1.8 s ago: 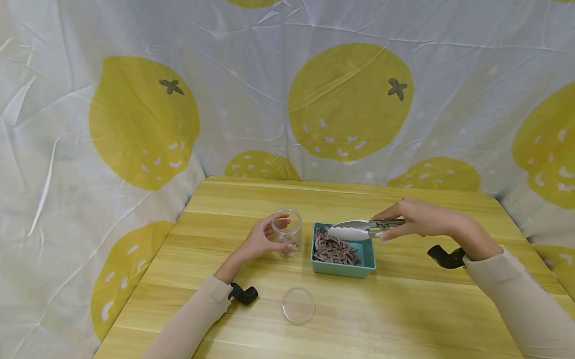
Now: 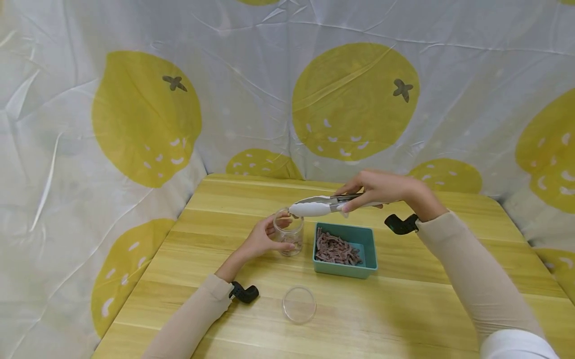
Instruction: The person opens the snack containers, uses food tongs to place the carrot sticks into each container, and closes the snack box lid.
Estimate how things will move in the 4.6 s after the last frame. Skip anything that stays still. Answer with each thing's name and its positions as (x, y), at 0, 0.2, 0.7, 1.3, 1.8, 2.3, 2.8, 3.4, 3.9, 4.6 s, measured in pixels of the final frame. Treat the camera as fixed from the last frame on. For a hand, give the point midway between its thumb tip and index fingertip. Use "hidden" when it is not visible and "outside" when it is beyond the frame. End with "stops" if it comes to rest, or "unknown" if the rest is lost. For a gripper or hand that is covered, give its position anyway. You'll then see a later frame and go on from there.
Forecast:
metal food tongs: (334, 204) (331, 205) (323, 206) (317, 210) (312, 212) (319, 209) (342, 210) (360, 228) (359, 243) (358, 247)
bunch of purplish snack sticks: (293, 212) (290, 214) (284, 218) (282, 221) (287, 238) hidden hidden hidden hidden hidden
right hand: (332, 204) (328, 206) (321, 209) (315, 213) (309, 216) (318, 210) (340, 211) (359, 228) (361, 242) (360, 247)

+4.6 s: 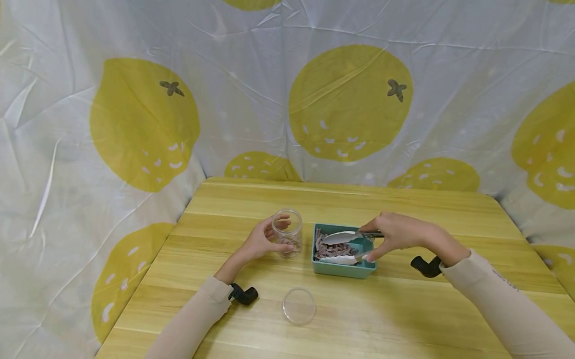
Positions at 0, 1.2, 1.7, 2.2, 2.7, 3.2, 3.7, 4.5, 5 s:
metal food tongs: (356, 246) (355, 249) (357, 248) (353, 251) (354, 250) (356, 250) (356, 249) (363, 242) (362, 235)
bunch of purplish snack sticks: hidden hidden hidden hidden hidden (329, 252) (330, 251) (331, 246) (327, 238)
right hand: (357, 246) (356, 250) (358, 249) (355, 252) (356, 252) (356, 251) (358, 250) (364, 244) (364, 236)

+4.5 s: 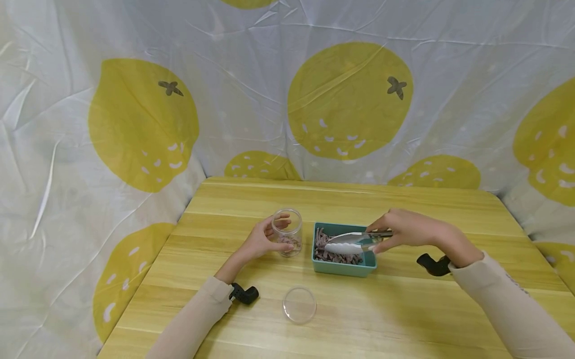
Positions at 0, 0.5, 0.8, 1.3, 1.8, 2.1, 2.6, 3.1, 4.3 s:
metal food tongs: (362, 241) (361, 235) (362, 231) (368, 222) (372, 217) (374, 215) (374, 214) (375, 212) (337, 201)
bunch of purplish snack sticks: (331, 245) (326, 238) (326, 234) (327, 226) (329, 223) (330, 221) (331, 220) (330, 218) (294, 211)
right hand: (364, 244) (364, 236) (365, 232) (370, 223) (374, 219) (376, 215) (377, 215) (377, 212) (335, 203)

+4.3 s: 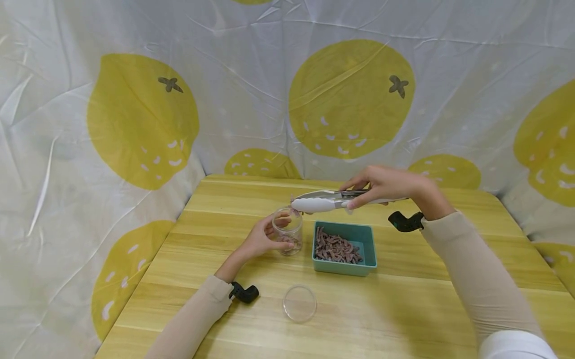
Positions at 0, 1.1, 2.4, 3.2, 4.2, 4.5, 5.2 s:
metal food tongs: (340, 199) (322, 206) (316, 210) (334, 209) (358, 233) (356, 238) (354, 241)
bunch of purplish snack sticks: (296, 209) (284, 220) (283, 223) hidden hidden hidden hidden
right hand: (337, 201) (319, 209) (315, 212) (333, 209) (358, 234) (357, 238) (354, 241)

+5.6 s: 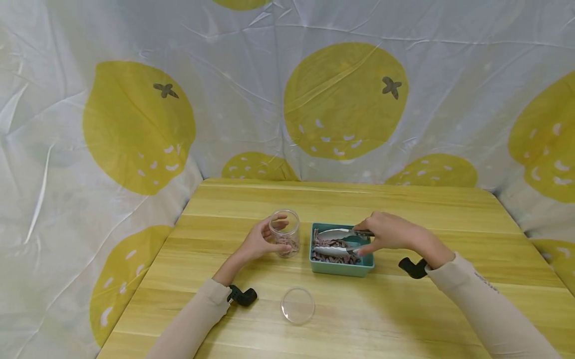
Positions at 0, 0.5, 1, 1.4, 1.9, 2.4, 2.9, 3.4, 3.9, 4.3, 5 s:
metal food tongs: (349, 242) (351, 242) (350, 241) (352, 240) (361, 239) (370, 231) (369, 222) (369, 216) (360, 203) (342, 198) (320, 205)
bunch of purplish snack sticks: hidden hidden (323, 241) (323, 241) (326, 242) (331, 235) (329, 229) (328, 225) (318, 213) (299, 209) (283, 217)
right hand: (350, 243) (351, 243) (351, 243) (353, 241) (361, 240) (368, 231) (369, 223) (368, 217) (360, 205) (340, 198) (317, 207)

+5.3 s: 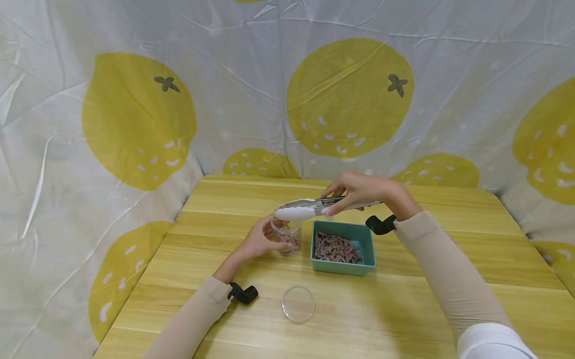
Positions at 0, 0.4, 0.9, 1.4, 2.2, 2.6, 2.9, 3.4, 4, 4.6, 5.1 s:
metal food tongs: (319, 207) (318, 210) (314, 212) (323, 210) (364, 228) (370, 234) (371, 237) (370, 239) (365, 243) stops
bunch of purplish snack sticks: (282, 219) (282, 222) (286, 237) hidden hidden hidden hidden hidden hidden hidden hidden
right hand: (316, 209) (315, 212) (312, 214) (323, 211) (364, 227) (370, 233) (372, 236) (370, 239) (367, 244) stops

